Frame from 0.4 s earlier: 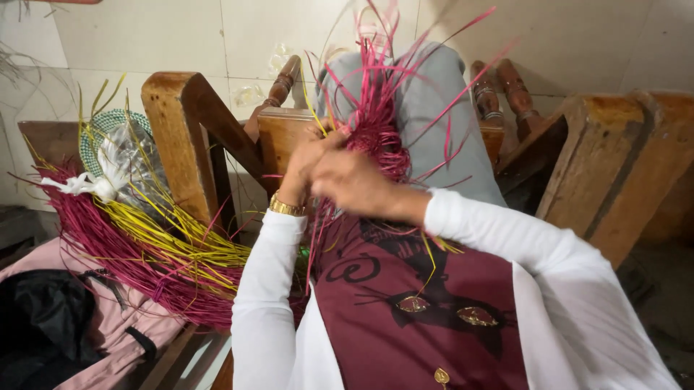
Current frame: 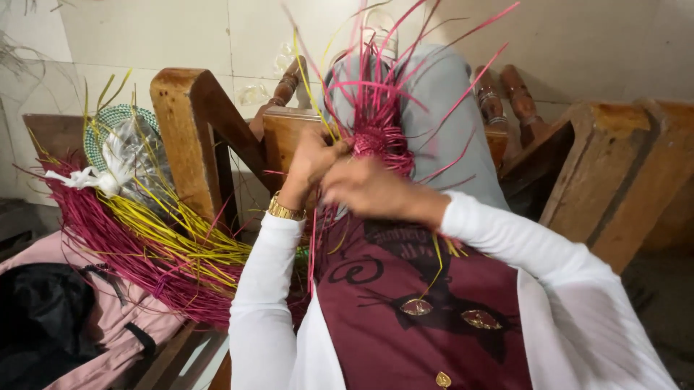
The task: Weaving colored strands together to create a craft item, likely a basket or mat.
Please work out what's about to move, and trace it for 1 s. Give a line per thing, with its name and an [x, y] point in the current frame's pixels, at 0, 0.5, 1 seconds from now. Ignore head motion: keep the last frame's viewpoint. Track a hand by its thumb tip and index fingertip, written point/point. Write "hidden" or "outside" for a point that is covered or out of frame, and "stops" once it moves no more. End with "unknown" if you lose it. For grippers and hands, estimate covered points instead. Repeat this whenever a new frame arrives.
right hand: [326, 196]/[321, 191] [357, 145]/[344, 134] [360, 139]/[352, 132]

